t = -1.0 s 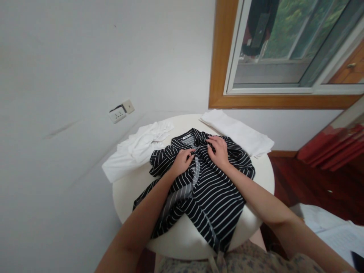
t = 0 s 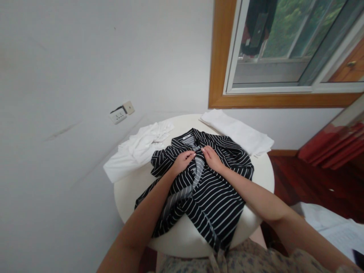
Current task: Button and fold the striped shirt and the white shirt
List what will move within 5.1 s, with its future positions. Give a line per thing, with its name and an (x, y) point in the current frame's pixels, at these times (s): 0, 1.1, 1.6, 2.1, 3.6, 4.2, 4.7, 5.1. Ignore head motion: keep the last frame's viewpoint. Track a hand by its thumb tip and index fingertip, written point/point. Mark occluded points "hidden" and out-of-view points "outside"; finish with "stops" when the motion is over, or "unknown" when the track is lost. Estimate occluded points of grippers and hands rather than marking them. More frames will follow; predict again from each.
black shirt with white stripes: (200, 180) (200, 181) (200, 181) (200, 187) (137, 131) (138, 139) (134, 141) (134, 141)
white button-up shirt: (238, 131) (238, 131) (238, 131) (238, 131) (238, 131) (238, 131) (240, 132) (221, 139)
left hand: (195, 154)/(197, 155) (196, 155)/(196, 155) (186, 155)/(176, 147) (189, 161)/(189, 160) (134, 124)/(127, 119) (134, 124)/(120, 125) (160, 145)/(159, 139) (173, 152)/(174, 146)
right hand: (203, 149)/(202, 155) (201, 151)/(200, 158) (208, 151)/(212, 142) (207, 156)/(203, 147) (210, 147)/(207, 146) (219, 138)/(217, 130) (223, 127)/(223, 128) (215, 145)/(207, 141)

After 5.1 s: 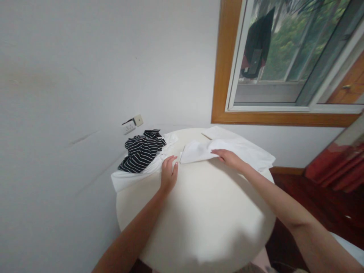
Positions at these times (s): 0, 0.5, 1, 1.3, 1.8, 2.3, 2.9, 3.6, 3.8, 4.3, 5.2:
white button-up shirt: (223, 152) (204, 168) (199, 168) (199, 169) (204, 178) (208, 193) (210, 206) (206, 205) (207, 207) (209, 209) (206, 203)
left hand: (177, 163)/(178, 157) (185, 172)/(186, 165) (183, 171)/(182, 162) (189, 173)/(186, 159) (196, 192)/(191, 191) (186, 207)/(185, 207) (184, 172)/(183, 176) (193, 162)/(196, 158) (193, 168)/(192, 168) (161, 161)/(159, 164) (191, 159)/(195, 150)
right hand: (217, 159)/(210, 154) (205, 171)/(200, 171) (204, 161)/(208, 159) (203, 176)/(206, 175) (226, 191)/(220, 187) (234, 193)/(233, 188) (236, 173)/(235, 174) (204, 169)/(202, 166) (205, 173)/(204, 169) (241, 157)/(242, 159) (205, 158)/(201, 156)

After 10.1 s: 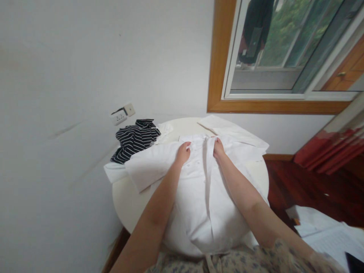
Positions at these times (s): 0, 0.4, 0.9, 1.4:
right hand: (210, 140)/(212, 138) (205, 142)/(208, 133) (202, 151)/(199, 138) (211, 140)/(213, 137)

